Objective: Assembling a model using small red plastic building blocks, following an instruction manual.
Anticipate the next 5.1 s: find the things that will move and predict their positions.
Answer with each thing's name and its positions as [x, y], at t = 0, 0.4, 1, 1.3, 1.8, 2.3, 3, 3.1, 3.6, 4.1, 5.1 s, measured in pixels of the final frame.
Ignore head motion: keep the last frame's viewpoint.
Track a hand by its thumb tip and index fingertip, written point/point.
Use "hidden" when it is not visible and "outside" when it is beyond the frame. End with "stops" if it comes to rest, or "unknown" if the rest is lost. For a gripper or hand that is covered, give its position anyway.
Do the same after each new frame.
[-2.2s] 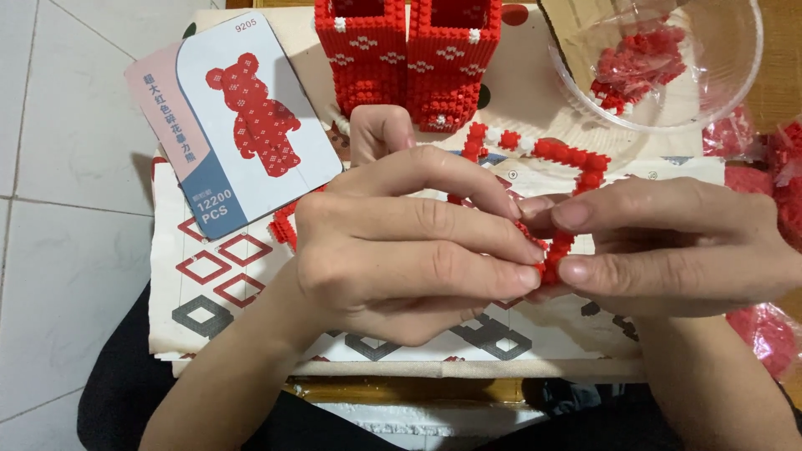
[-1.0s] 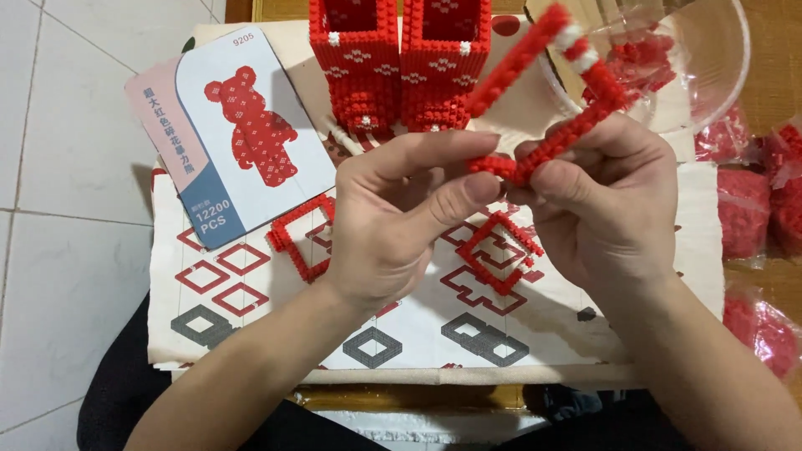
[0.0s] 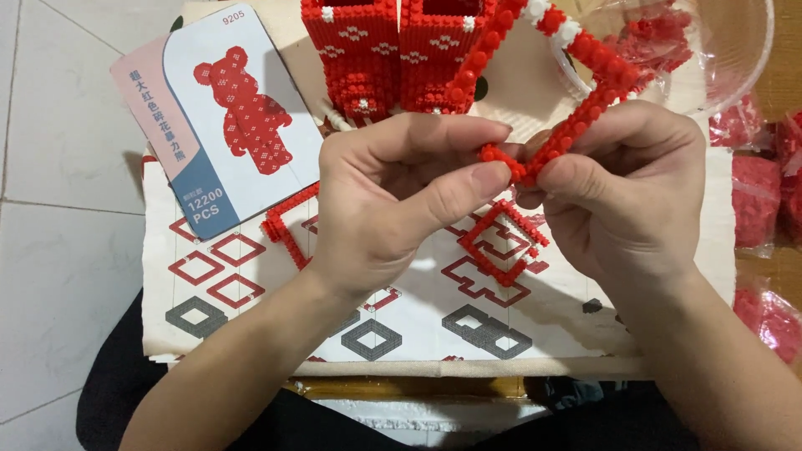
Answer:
red block frame with white accents: [545, 81] [544, 82] [545, 79] [539, 78] [536, 72] [553, 81] [538, 82] [538, 84] [518, 85] [481, 130] [462, 179]
small wooden mallet: [337, 120] [337, 120] [337, 120] [337, 120] [337, 120] [337, 120] [337, 120] [337, 120] [337, 120] [391, 144] [472, 181]
small red block piece: [499, 157] [498, 156] [498, 154] [495, 150] [492, 147] [503, 152] [509, 147] [507, 148] [509, 152] [487, 183] hidden
left hand: [498, 180]/[492, 132] [496, 177]/[495, 130] [501, 175]/[493, 131] [500, 174]/[490, 128] [496, 171]/[489, 122] [502, 174]/[494, 132] [507, 161]/[496, 144] [504, 161]/[489, 143] [498, 158]/[498, 138] [476, 190]/[481, 172] [437, 186]/[463, 173]
right hand: [546, 173]/[564, 150] [544, 168]/[564, 153] [541, 165]/[569, 151] [537, 159]/[553, 143] [543, 162]/[547, 123] [528, 171]/[544, 125] [526, 150]/[526, 103] [528, 152]/[531, 110] [525, 149]/[519, 91] [480, 195]/[501, 78] [466, 201]/[464, 151]

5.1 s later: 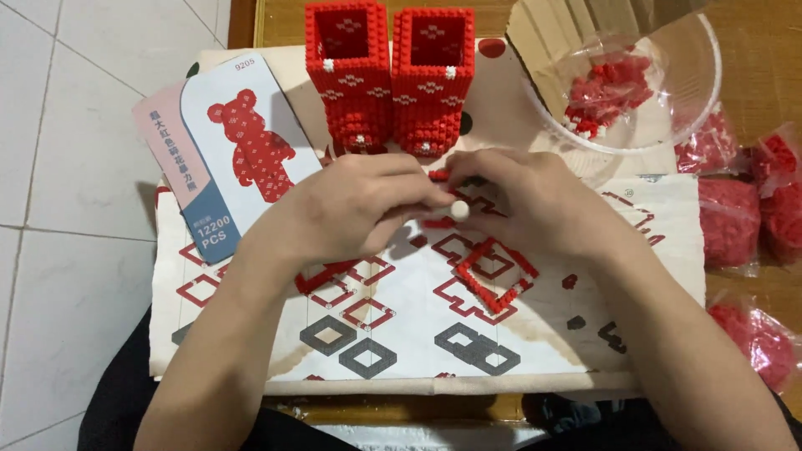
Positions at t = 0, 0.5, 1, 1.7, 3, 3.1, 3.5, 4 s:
red block frame with white accents: [449, 207] [436, 203] [446, 189] stops
small wooden mallet: [454, 209] [426, 222] [433, 213] [434, 213] [431, 215] [434, 218] [434, 220] [423, 213]
left hand: [426, 213]/[448, 202] [416, 225]/[425, 220] [418, 211]/[423, 209] [421, 208]/[421, 208] [415, 209]/[421, 209] [422, 211]/[423, 220] [420, 216]/[419, 217] [406, 210]/[412, 210]
right hand: [453, 226]/[450, 182] [471, 172]/[451, 169] [444, 234]/[431, 145] [447, 230]/[432, 129] [445, 232]/[437, 121] [450, 234]/[437, 121] [450, 229]/[441, 115] [446, 235]/[441, 113]

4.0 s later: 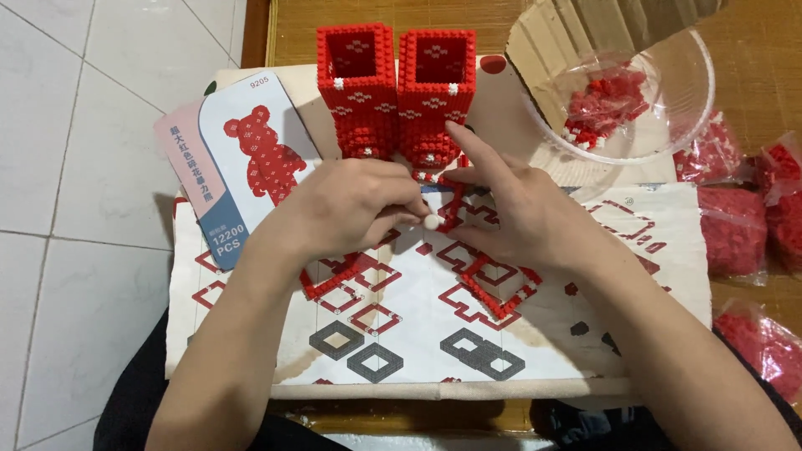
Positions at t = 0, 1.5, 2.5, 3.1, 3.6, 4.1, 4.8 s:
red block frame with white accents: [449, 200] [431, 206] [495, 141] [486, 144] [487, 112] [439, 100] [435, 60]
small wooden mallet: [427, 220] [389, 244] [380, 243] stops
hollow red block bear leg: [358, 91] [358, 91] [326, 118] [314, 80] [337, 93] [328, 45] [328, 45]
left hand: [411, 218]/[418, 219] [380, 242]/[397, 232] [288, 121]/[274, 3] [319, 82]/[236, 4] [338, 116]/[271, 5] [398, 131]/[378, 59] [415, 95]/[405, 69]
right hand: [450, 242]/[445, 126] [431, 264]/[414, 149] [495, 192]/[569, 102] [490, 201]/[632, 92] [486, 159]/[637, 66] [475, 148]/outside [489, 61]/outside

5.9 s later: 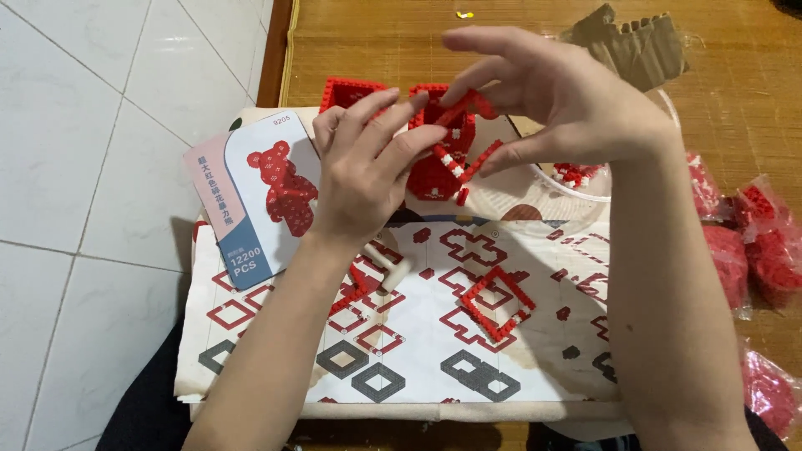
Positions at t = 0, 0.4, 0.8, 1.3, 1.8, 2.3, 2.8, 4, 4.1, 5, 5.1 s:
red block frame with white accents: [466, 138] [463, 131] [444, 109] [441, 107] [442, 110] [443, 110] [443, 109] [502, 39] [487, 56] [480, 167] [477, 175]
short red block strip: [462, 197] [462, 197] [462, 197] [462, 197] [462, 197] [462, 197] [462, 197] hidden hidden [415, 167] [426, 166]
left hand: [420, 133]/[435, 130] [437, 148]/[436, 141] [423, 117]/[429, 119] [418, 124]/[415, 110] [417, 127]/[417, 116] [418, 129]/[417, 115] [416, 129]/[419, 114] [442, 205]/[463, 210] [444, 196]/[457, 206] [426, 177]/[419, 155] [430, 180]/[429, 150]
right hand: [492, 172]/[447, 42] [495, 158]/[456, 48] [474, 137]/[472, 107] [467, 143]/[475, 80] [466, 150]/[474, 65] [475, 140]/[487, 117] [474, 135]/[483, 118] [515, 69]/[546, 33] [509, 73]/[536, 51] [486, 152]/[482, 120] [483, 162]/[474, 130]

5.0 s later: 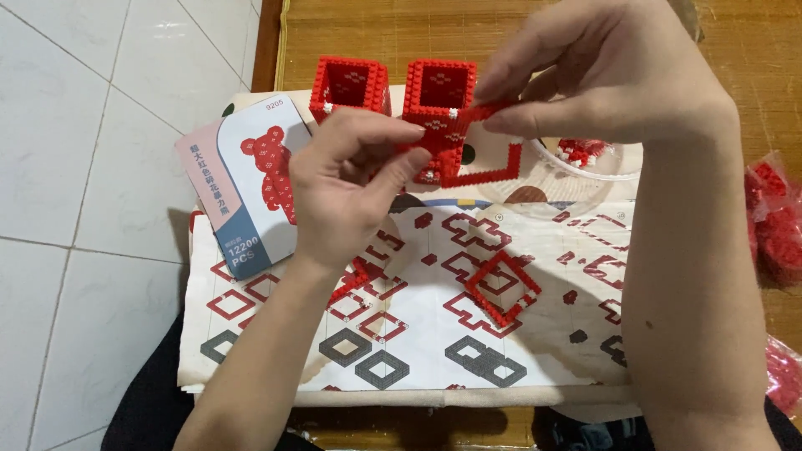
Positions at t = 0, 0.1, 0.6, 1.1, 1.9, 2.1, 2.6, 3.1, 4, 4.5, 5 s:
red block frame with white accents: [482, 145] [479, 154] [454, 118] [451, 104] [447, 117] [448, 116] [442, 108] [431, 110] [481, 219] [469, 211] [469, 213]
small wooden mallet: [390, 252] [390, 252] [390, 252] [390, 252] [390, 252] [390, 252] [390, 252] [390, 252] [395, 252] [454, 220] [464, 224]
short red block strip: [414, 147] [426, 145] [403, 150] [374, 179] [386, 174] [388, 173] [392, 156] [396, 155] hidden hidden hidden
left hand: [425, 158]/[418, 134] [430, 160]/[428, 128] [418, 168]/[399, 131] [390, 199]/[359, 168] [379, 193]/[374, 147] [383, 189]/[379, 146] [392, 169]/[382, 137] [410, 173]/[376, 131] [376, 270]/[395, 247] [444, 221]/[459, 216] [449, 221]/[473, 216]
right hand: [489, 129]/[484, 94] [486, 140]/[476, 105] [456, 183]/[436, 37] [435, 196]/[439, 88] [451, 202]/[459, 109] [452, 194]/[463, 103] [428, 185]/[439, 97] [418, 170]/[435, 75] [478, 254]/[480, 193] [472, 241]/[478, 163] [474, 248]/[483, 163]

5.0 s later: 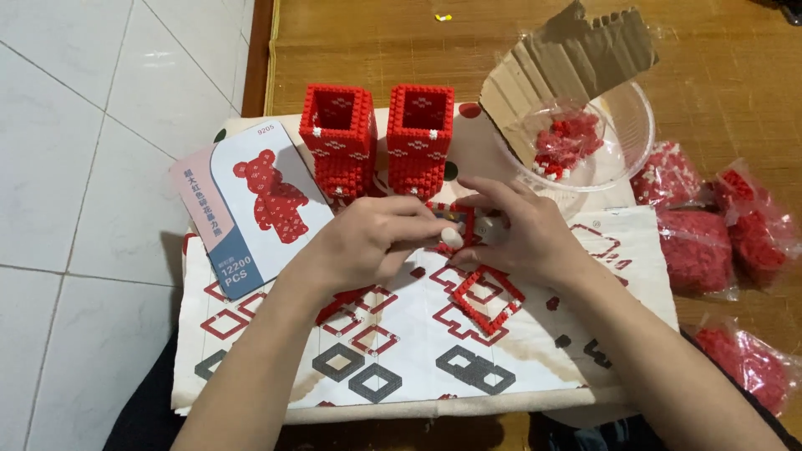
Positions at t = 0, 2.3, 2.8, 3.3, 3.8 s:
small wooden mallet: [445, 236] [425, 248] [427, 235] [432, 244] [432, 246]
left hand: [431, 233]/[453, 228] [420, 250]/[436, 242] [416, 239]/[430, 241] [426, 241]/[440, 235] [431, 247]/[446, 238]
right hand: [458, 258]/[462, 178] outside/[537, 415] [447, 264]/[460, 202] [458, 263]/[433, 203] [448, 264]/[427, 205]

